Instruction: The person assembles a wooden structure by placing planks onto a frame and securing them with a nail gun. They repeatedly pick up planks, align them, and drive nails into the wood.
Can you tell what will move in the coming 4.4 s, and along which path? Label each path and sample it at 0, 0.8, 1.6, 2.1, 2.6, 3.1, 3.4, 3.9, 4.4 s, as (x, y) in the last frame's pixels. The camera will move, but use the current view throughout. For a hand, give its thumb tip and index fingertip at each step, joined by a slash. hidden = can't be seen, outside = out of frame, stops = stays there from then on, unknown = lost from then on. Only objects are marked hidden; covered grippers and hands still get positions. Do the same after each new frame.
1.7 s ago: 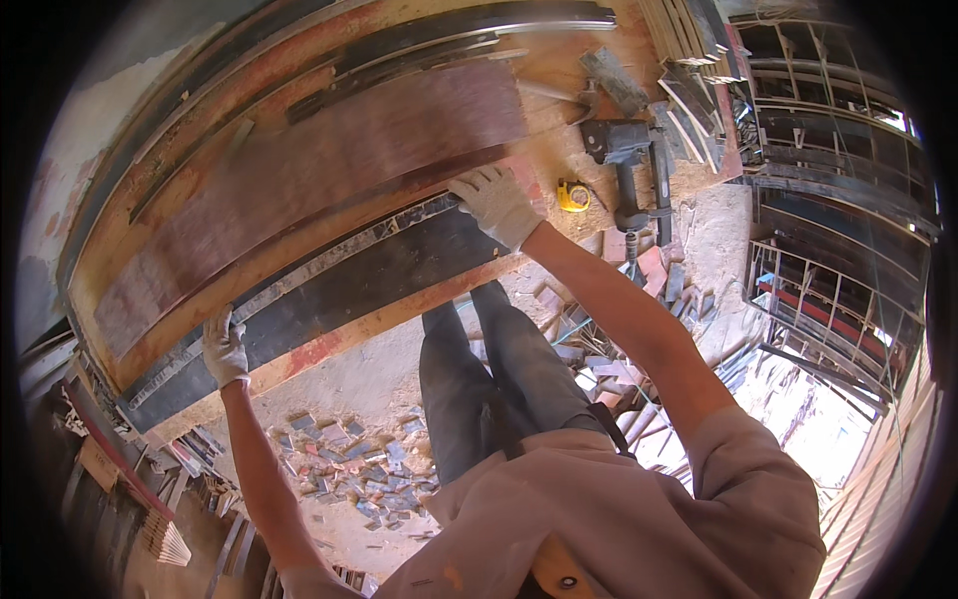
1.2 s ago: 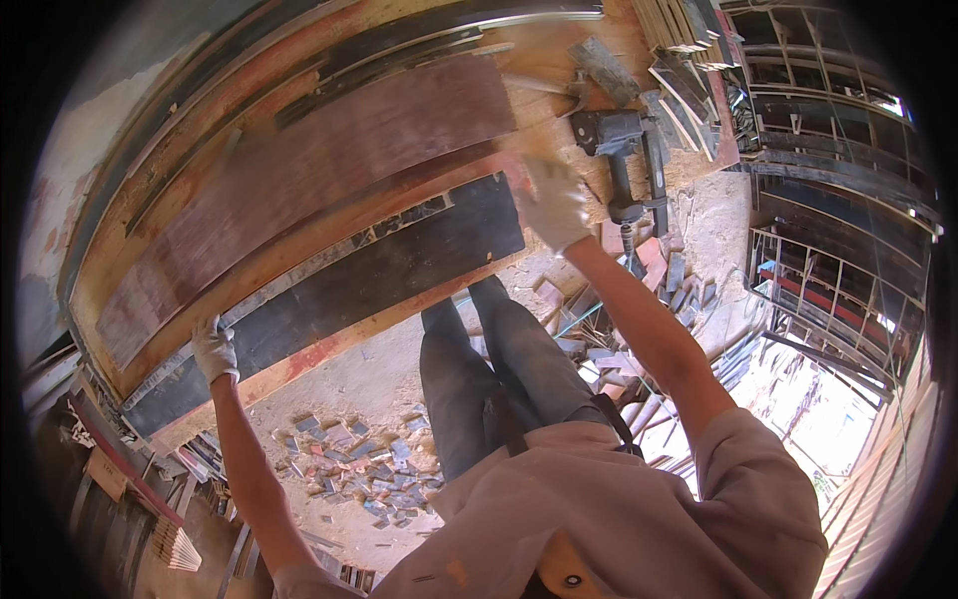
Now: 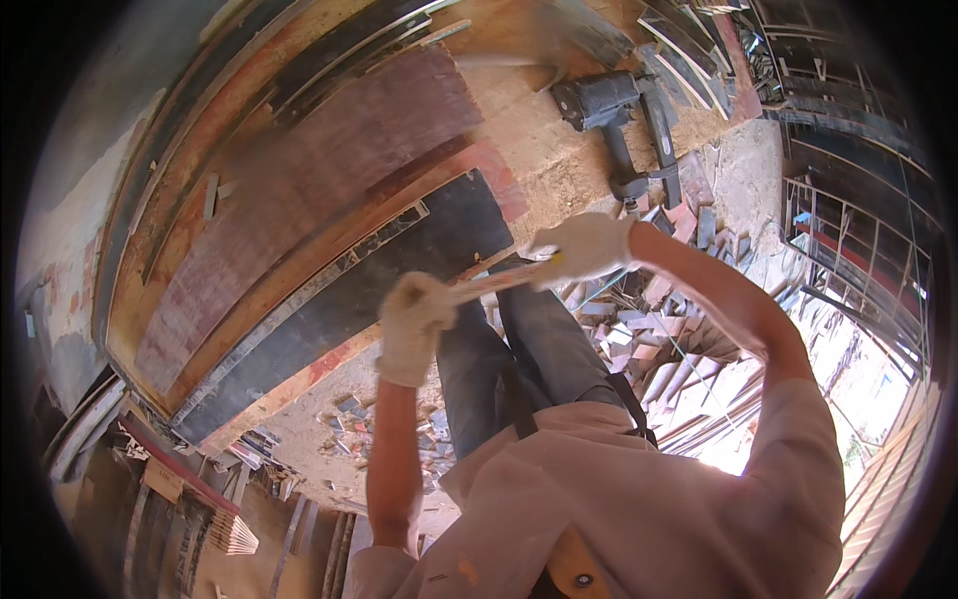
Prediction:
yellow tape measure: (551, 261) (575, 142) (572, 140) (568, 141) (531, 167) (569, 157) stops
black pneumatic nail gun: (615, 126) (615, 126) (615, 126) (615, 126) (615, 126) (622, 122) (685, 152) (567, 251) (511, 215)
left hand: (442, 295)/(434, 296) (387, 246)/(376, 224) (388, 243)/(380, 222) (390, 243)/(384, 223) (387, 249)/(380, 233) (377, 258)/(368, 241) (386, 236)/(375, 214) (432, 225)/(428, 211) (406, 232)/(398, 222)
right hand: (536, 288)/(544, 258) (580, 136)/(583, 142) (578, 135)/(584, 137) (553, 152)/(568, 132) (533, 160)/(570, 128) (592, 113)/(608, 100) (644, 153)/(633, 159) (557, 230)/(580, 240) (502, 220)/(496, 235)

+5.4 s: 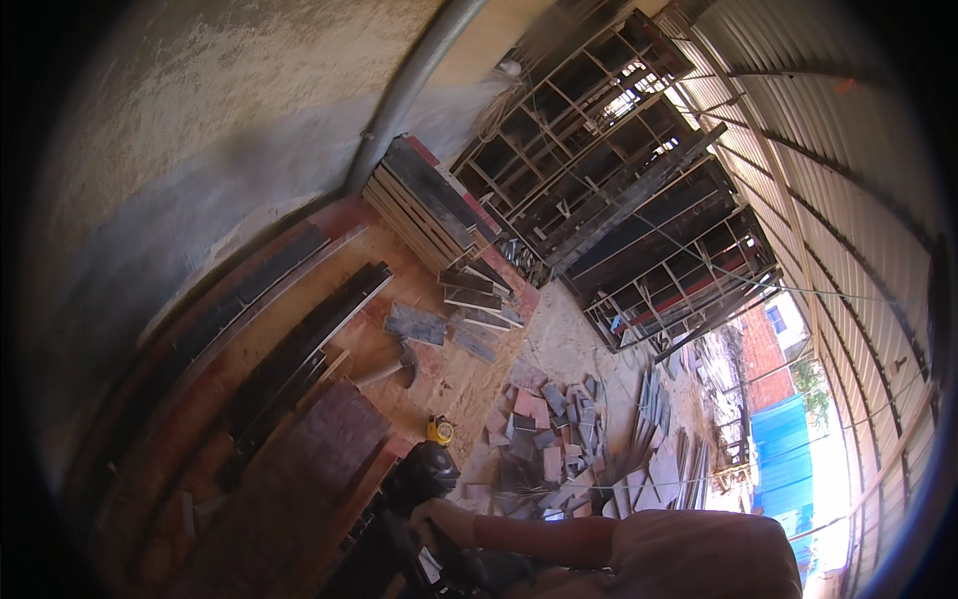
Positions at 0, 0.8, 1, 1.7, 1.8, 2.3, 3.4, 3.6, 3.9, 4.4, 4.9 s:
black pneumatic nail gun: (415, 509) (407, 507) (382, 535) (374, 582) (371, 592) outside outside outside hidden hidden hidden
left hand: outside/(288, 593) outside outside/(304, 595) (312, 597)/(304, 590) (312, 595)/(304, 588) outside outside outside stops
right hand: (412, 520)/(420, 531) (420, 538)/(424, 545) (417, 516)/(418, 518) (392, 546)/(386, 551) (391, 549)/(385, 554) (375, 568)/(369, 570) outside outside outside outside outside

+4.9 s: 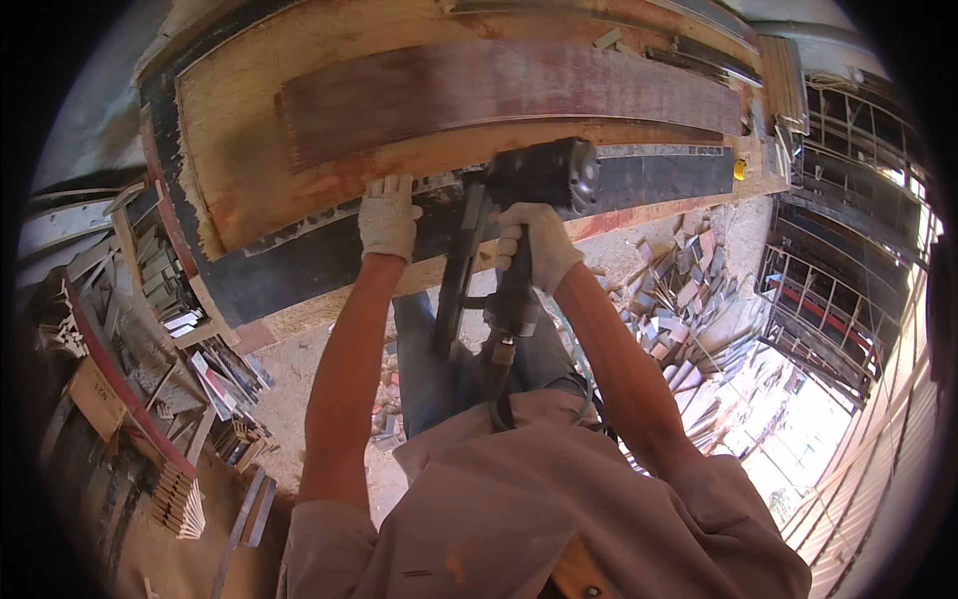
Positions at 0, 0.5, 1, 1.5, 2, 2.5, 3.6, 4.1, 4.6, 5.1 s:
black pneumatic nail gun: (516, 214) (474, 233) (400, 244) (359, 257) (313, 264) (498, 245) (732, 107) stops
long plank with black and weathered brown faces: (464, 210) (464, 210) (464, 210) (464, 210) (464, 210) (460, 212) (544, 201) (539, 216) (563, 220) (565, 183)
narrow mottled wood strip: (457, 177) (428, 184) (370, 202) (503, 167) (460, 174) (430, 187) (623, 166) hidden hidden hidden
left hand: (406, 209)/(397, 182) (289, 239)/(286, 220) (292, 238)/(290, 220) (266, 249)/(262, 231) (268, 248)/(263, 232) (261, 248)/(260, 234) (546, 188)/(539, 161) (566, 239)/(574, 218) (610, 276)/(620, 251) (563, 276)/(570, 253)
right hand: (506, 216)/(498, 216) (471, 226)/(465, 226) (400, 246)/(399, 248) (362, 262)/(360, 264) (315, 272)/(313, 276) (482, 265)/(489, 268) (722, 106)/(731, 97) (726, 134)/(732, 114) (767, 213)/(782, 223) (766, 224)/(764, 214)

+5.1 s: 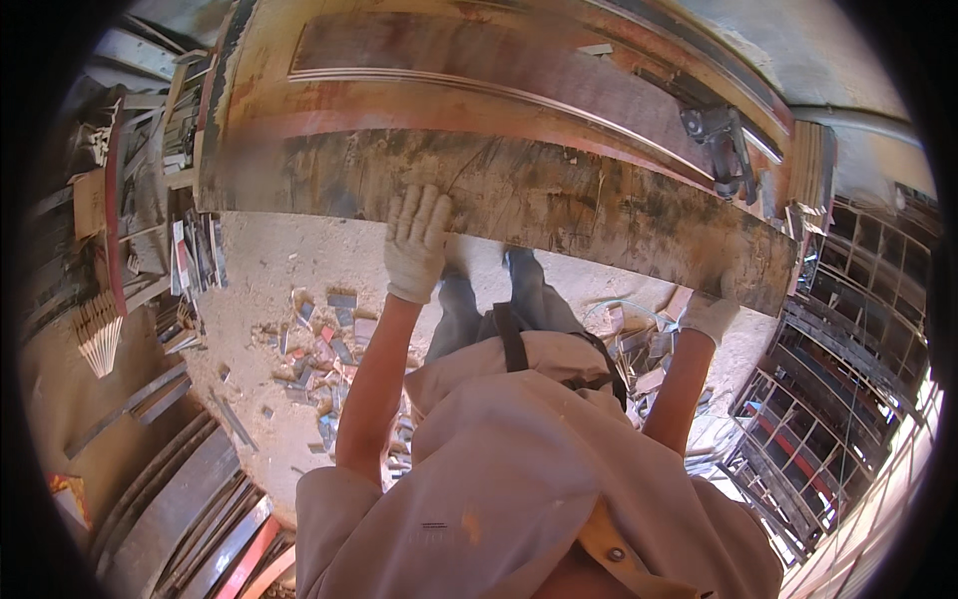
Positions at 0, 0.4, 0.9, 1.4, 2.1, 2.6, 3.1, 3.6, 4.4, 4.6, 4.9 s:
claw hammer: hidden hidden hidden hidden hidden hidden hidden (784, 242) (606, 291) (583, 278) (556, 254)
long plank with black and weathered brown faces: (531, 195) (517, 192) (528, 189) (555, 192) (540, 175) (537, 189) (574, 183) (553, 184) (512, 156) (499, 157) (491, 155)
left hand: (439, 225)/(445, 197) (379, 233)/(375, 201) (475, 248)/(473, 213) (455, 223)/(467, 203) (422, 217)/(431, 186) (438, 222)/(439, 184) (544, 228)/(557, 190) (635, 250)/(658, 225) (518, 232)/(538, 197) (499, 227)/(516, 191) (485, 219)/(504, 186)
right hand: (728, 272)/(730, 262) (720, 268)/(722, 256) (724, 257)/(727, 247) (684, 247)/(687, 236) (708, 207)/(700, 212) (741, 186)/(742, 195) (747, 194)/(746, 203) (767, 232)/(760, 238) (594, 293)/(587, 304) (572, 283)/(565, 289) (542, 259)/(538, 260)

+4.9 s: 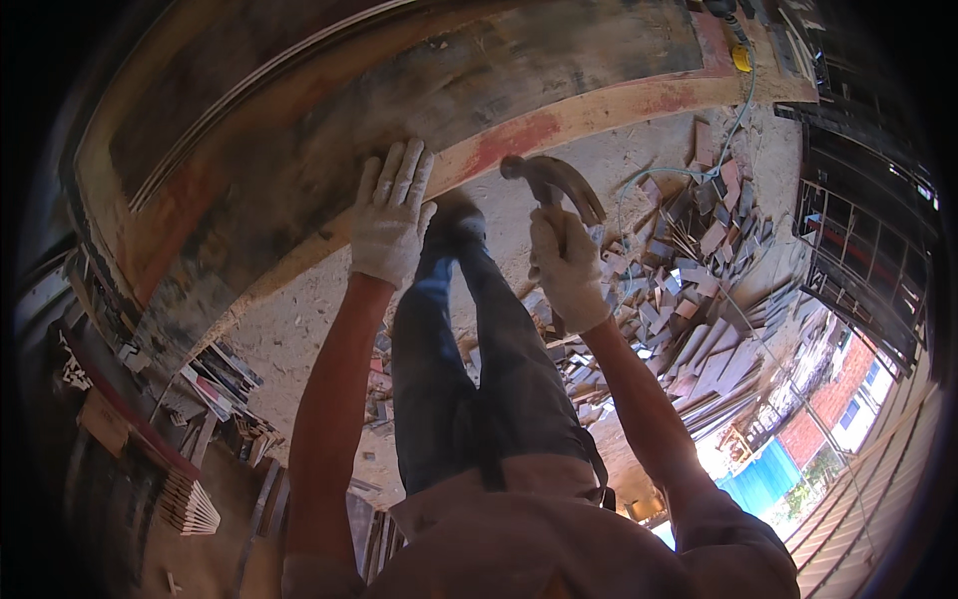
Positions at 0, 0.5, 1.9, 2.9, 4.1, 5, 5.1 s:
claw hammer: (551, 202) (427, 182) (361, 209) (335, 207) (223, 245) (405, 135) (471, 113)
long plank with black and weathered brown faces: (389, 120) (381, 126) (340, 149) (281, 164) (268, 173) (361, 130) (374, 110)
left hand: (433, 205)/(427, 151) (362, 223)/(358, 177) (258, 272)/(255, 244) (204, 300)/(188, 276) (193, 321)/(162, 303) (228, 295)/(197, 269) (258, 277)/(229, 243)
right hand: (536, 220)/(532, 221) (443, 212)/(451, 185) (380, 233)/(384, 213) (338, 227)/(360, 211) (238, 275)/(255, 256) (408, 161)/(420, 130) (472, 142)/(487, 120)

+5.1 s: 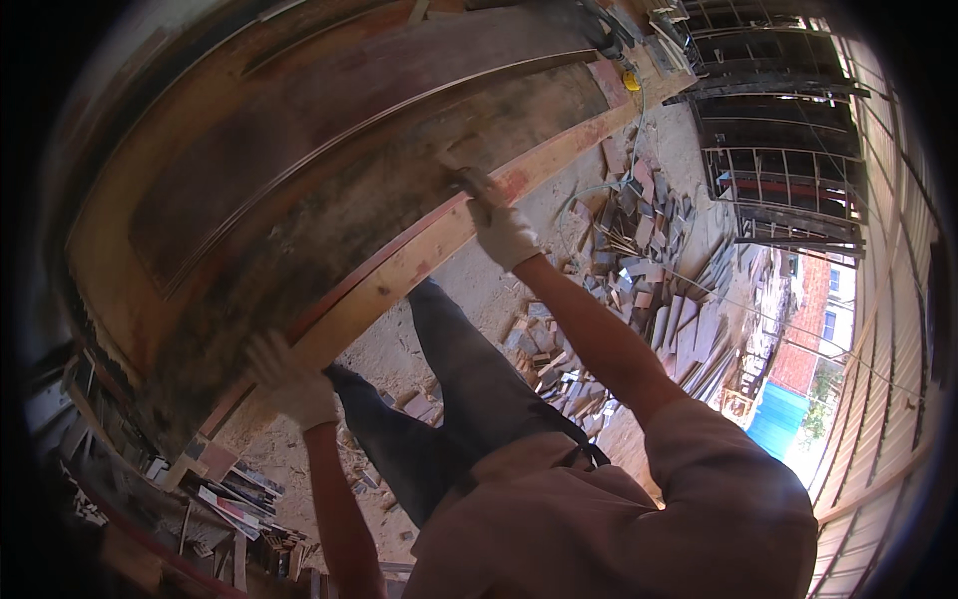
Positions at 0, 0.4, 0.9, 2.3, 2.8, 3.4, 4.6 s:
claw hammer: (470, 183) (499, 175) (440, 229) (491, 49) stops
long plank with black and weathered brown faces: (374, 195) (391, 183) (392, 195) (367, 321) (236, 533) (95, 523) hidden
left hand: (300, 359)/(268, 329) (415, 263)/(403, 217) (382, 293)/(356, 271) (316, 415)/(313, 401) (227, 550)/(222, 539) (111, 500)/(111, 493) unknown
right hand: (472, 205)/(475, 187) (499, 192)/(501, 179) (454, 247)/(459, 232) (554, 160)/(546, 134) (310, 530)/(257, 451) unknown

